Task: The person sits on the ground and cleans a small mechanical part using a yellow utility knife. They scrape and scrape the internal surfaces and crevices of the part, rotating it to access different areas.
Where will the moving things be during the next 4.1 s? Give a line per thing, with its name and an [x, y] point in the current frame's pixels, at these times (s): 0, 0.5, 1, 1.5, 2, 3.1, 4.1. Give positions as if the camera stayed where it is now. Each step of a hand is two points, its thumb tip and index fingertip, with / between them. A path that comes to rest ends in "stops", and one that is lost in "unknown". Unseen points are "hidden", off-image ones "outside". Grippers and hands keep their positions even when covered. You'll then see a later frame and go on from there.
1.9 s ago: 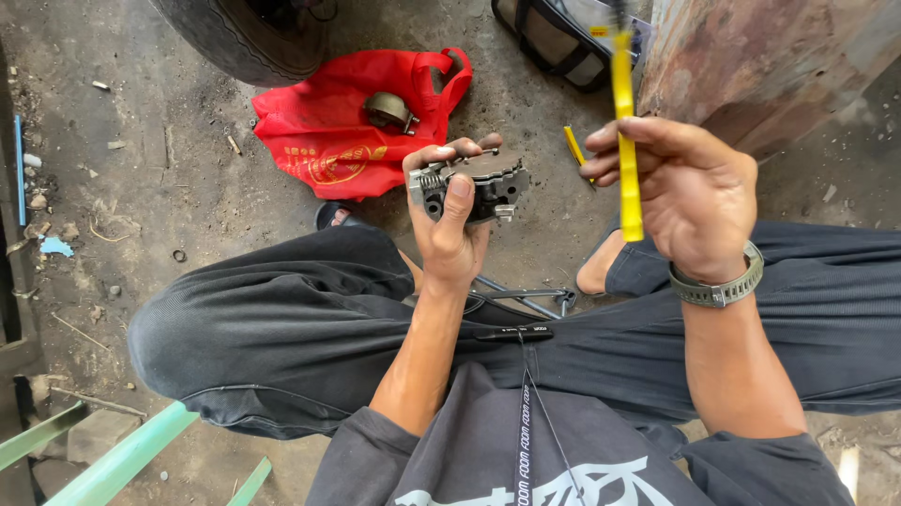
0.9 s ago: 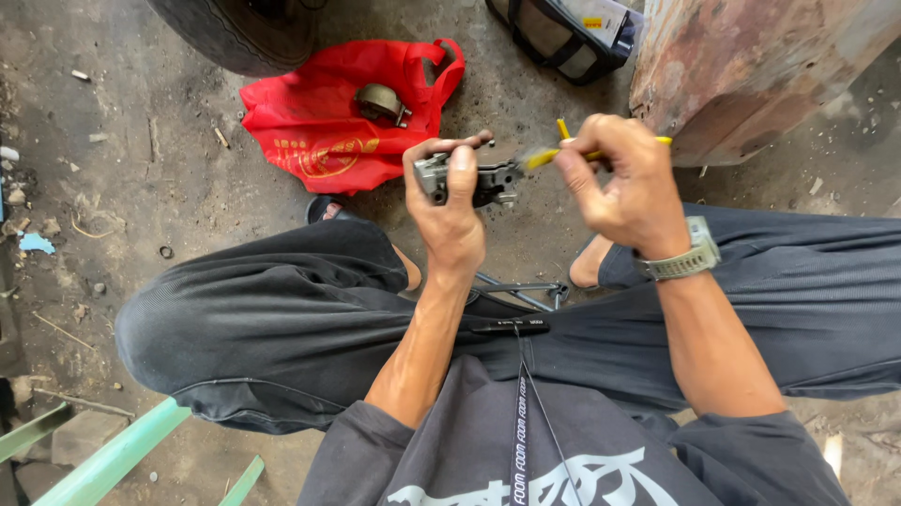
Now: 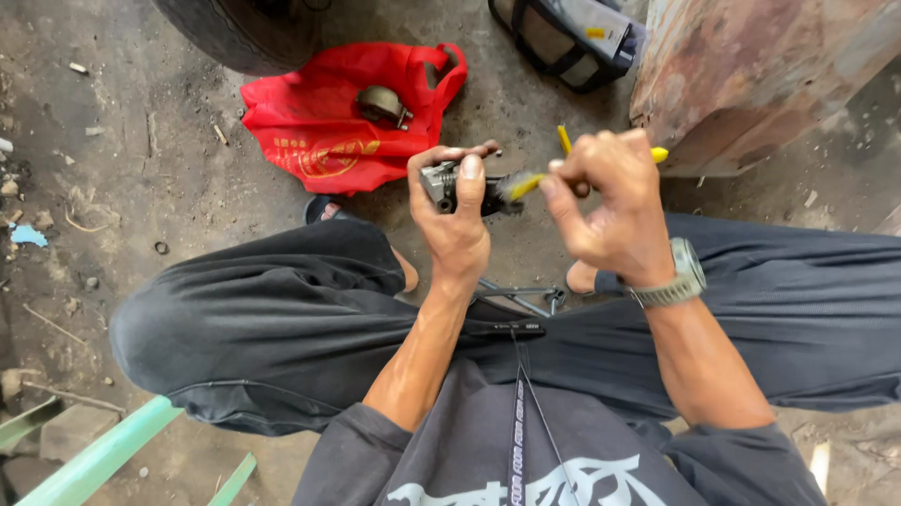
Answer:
metal mechanical part with spring: [473, 188] [481, 190] [477, 189] [478, 193] [485, 189] [480, 186] [487, 171]
yellow-handled wire brush: [580, 173] [596, 163] [593, 169] [612, 169] [599, 186] [633, 178] [614, 184]
left hand: [473, 159]/[461, 154] [477, 159]/[466, 155] [473, 162]/[464, 156] [474, 199]/[446, 177] [465, 208]/[460, 136] [440, 185]/[469, 131] [469, 164]/[484, 125]
right hand: [543, 173]/[563, 189] [564, 159]/[575, 172] [559, 168]/[571, 180] [609, 158]/[619, 152] [580, 185]/[590, 177] [579, 188]/[594, 194] [557, 189]/[590, 204]

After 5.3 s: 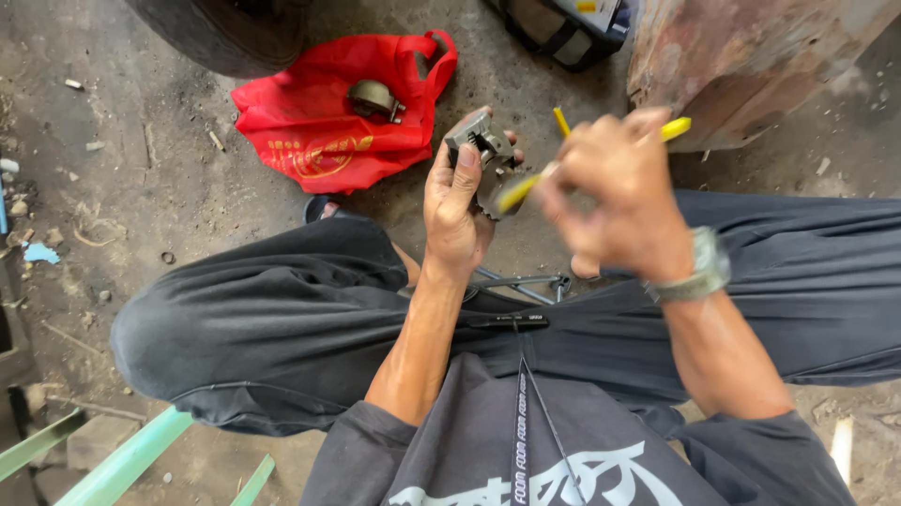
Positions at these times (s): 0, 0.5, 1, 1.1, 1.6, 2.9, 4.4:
yellow-handled wire brush: [591, 164] [589, 166] [598, 163] [596, 162] [565, 169] [589, 155] [550, 181]
left hand: [469, 150]/[485, 115] [460, 150]/[488, 119] [468, 157]/[492, 119] [467, 156]/[486, 121] [477, 149]/[473, 121] [469, 155]/[479, 129] [487, 158]/[482, 123]
right hand: [537, 178]/[569, 195] [541, 175]/[568, 195] [543, 175]/[573, 191] [538, 174]/[571, 189] [554, 156]/[552, 155] [574, 147]/[572, 142] [535, 175]/[541, 171]

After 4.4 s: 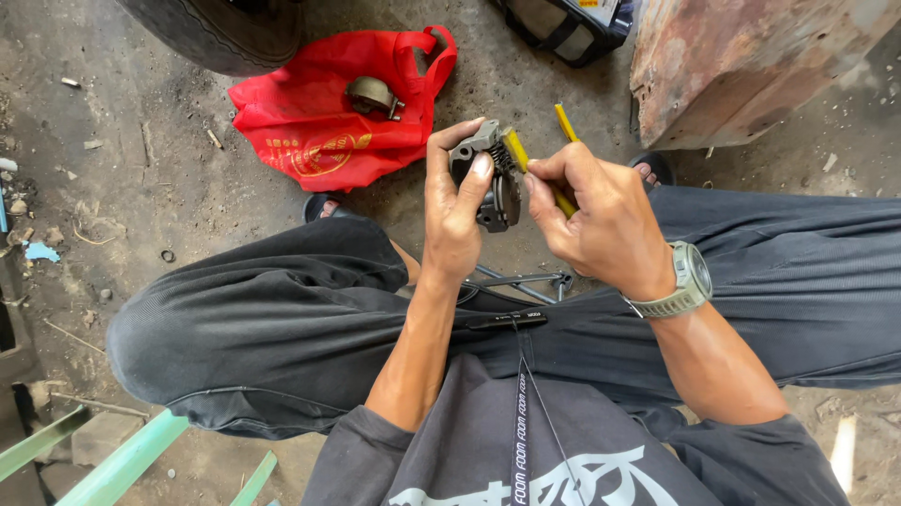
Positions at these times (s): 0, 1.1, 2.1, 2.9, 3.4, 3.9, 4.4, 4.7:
metal mechanical part with spring: [487, 174] [489, 175] [486, 184] [491, 190] [496, 187] [493, 192] [504, 188] [501, 191]
yellow-handled wire brush: [549, 186] [602, 178] [603, 135] [580, 150] [597, 141] stops
left hand: [485, 162]/[479, 126] [484, 164]/[483, 130] [490, 165]/[471, 142] [494, 172]/[478, 141] [498, 168]/[481, 139] [493, 177]/[477, 146] [501, 171]/[492, 141] [498, 172]/[496, 138]
right hand: [534, 179]/[540, 175] [598, 136]/[582, 130] [574, 145]/[589, 150] [556, 158]/[567, 153] [565, 154]/[576, 152] [564, 158]/[576, 158] [571, 148]/[581, 145] [579, 148]/[591, 146]

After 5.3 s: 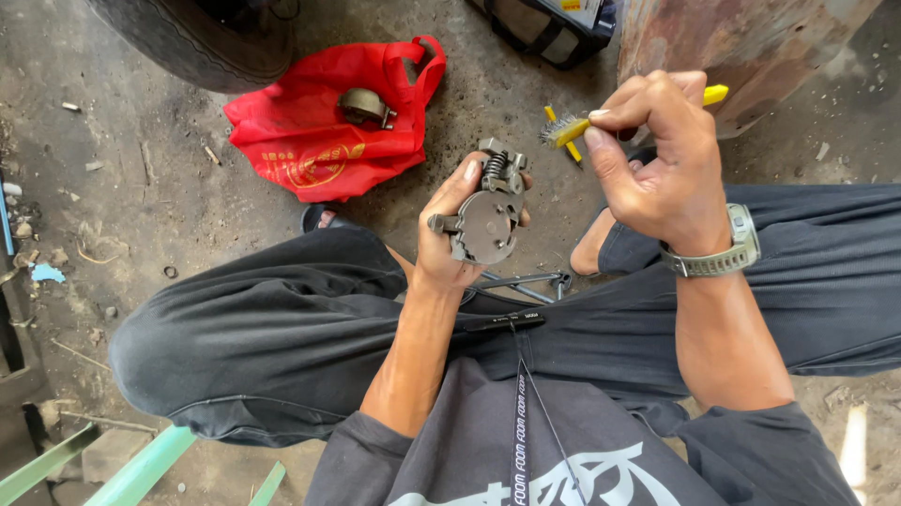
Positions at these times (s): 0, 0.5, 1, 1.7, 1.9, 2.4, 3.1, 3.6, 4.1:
metal mechanical part with spring: [487, 208] [494, 210] [498, 211] [487, 181] [494, 172] [482, 169] [483, 170] [476, 175] [473, 177]
yellow-handled wire brush: [636, 114] [631, 111] [658, 100] [633, 117] [619, 130] [613, 133] [610, 140] [599, 161] [589, 181]
left hand: [475, 166]/[505, 169] [477, 189]/[499, 162] [493, 176]/[508, 175] [450, 167]/[492, 144] [453, 162]/[490, 129] [425, 162]/[481, 128] [424, 153]/[492, 148] [438, 159]/[492, 140] [432, 163]/[482, 145]
right hand: [593, 128]/[608, 130] [569, 145]/[582, 146] [590, 129]/[606, 134] [585, 129]/[599, 129] [571, 145]/[586, 144] [571, 144]/[581, 138] [558, 150]/[563, 149] [545, 159]/[558, 176] [540, 188]/[556, 192]

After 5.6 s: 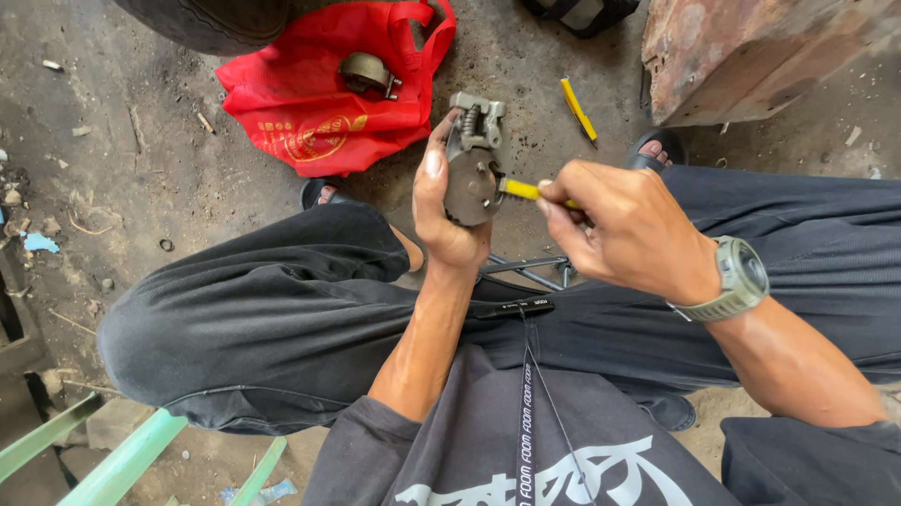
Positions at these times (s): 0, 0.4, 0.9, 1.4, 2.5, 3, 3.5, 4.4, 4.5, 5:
yellow-handled wire brush: [570, 202] [603, 163] [590, 184] [602, 173] [605, 194] [573, 201] [585, 199] [595, 213] [587, 221] [632, 139]
left hand: [434, 157]/[460, 111] [420, 157]/[480, 114] [427, 162]/[449, 109] [433, 162]/[451, 101] [439, 137]/[480, 113] [449, 143]/[473, 104] [438, 137]/[451, 105] [450, 155]/[469, 132] [448, 156]/[463, 132] [449, 132]/[486, 111]
right hand: [543, 204]/[572, 210] [582, 160]/[592, 162] [555, 186]/[568, 186] [548, 176]/[560, 179] [550, 190]/[570, 203] [539, 194]/[549, 205] [530, 195]/[542, 204] [537, 212]/[547, 222] [532, 222]/[544, 228] [614, 134]/[627, 136]

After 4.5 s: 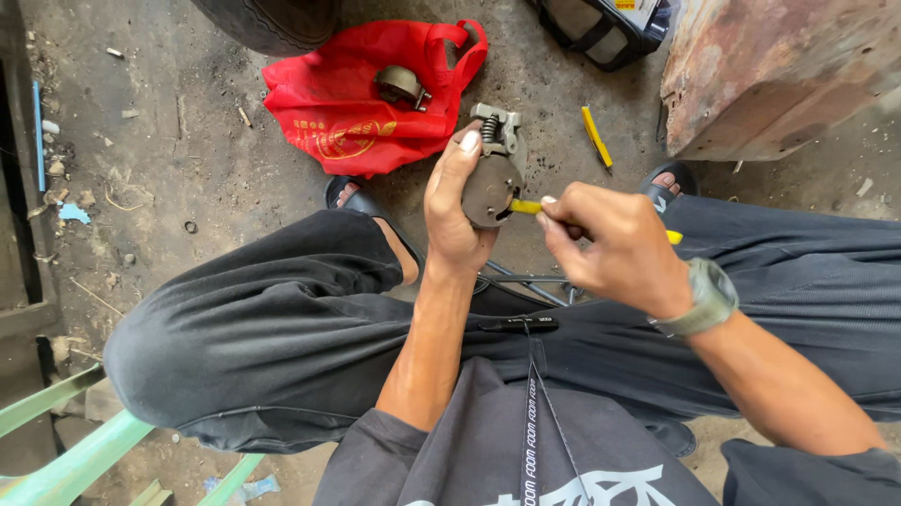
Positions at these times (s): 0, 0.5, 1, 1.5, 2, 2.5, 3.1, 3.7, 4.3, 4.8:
metal mechanical part with spring: [494, 166] [501, 158] [494, 136] [504, 138] [518, 155] [510, 142] [513, 147] [523, 145] [494, 148] [486, 148]
yellow-handled wire brush: [594, 221] [642, 150] [624, 145] [604, 141] [623, 140] [578, 144] [586, 144] [589, 146] [631, 142] [601, 146]
left hand: [470, 152]/[486, 132] [473, 129]/[509, 114] [456, 109]/[504, 94] [474, 117]/[482, 97] [495, 138]/[504, 112] [462, 135]/[493, 103] [485, 136]/[497, 102] [515, 141]/[504, 119] [507, 149]/[469, 127] [502, 149]/[461, 126]
right hand: [543, 218]/[553, 225] [625, 143]/[637, 146] [605, 142]/[616, 138] [587, 139]/[601, 128] [587, 138]/[593, 129] [515, 190]/[553, 149] [555, 167]/[569, 144] [556, 162]/[568, 144] [581, 144]/[597, 142] [562, 153]/[577, 153]

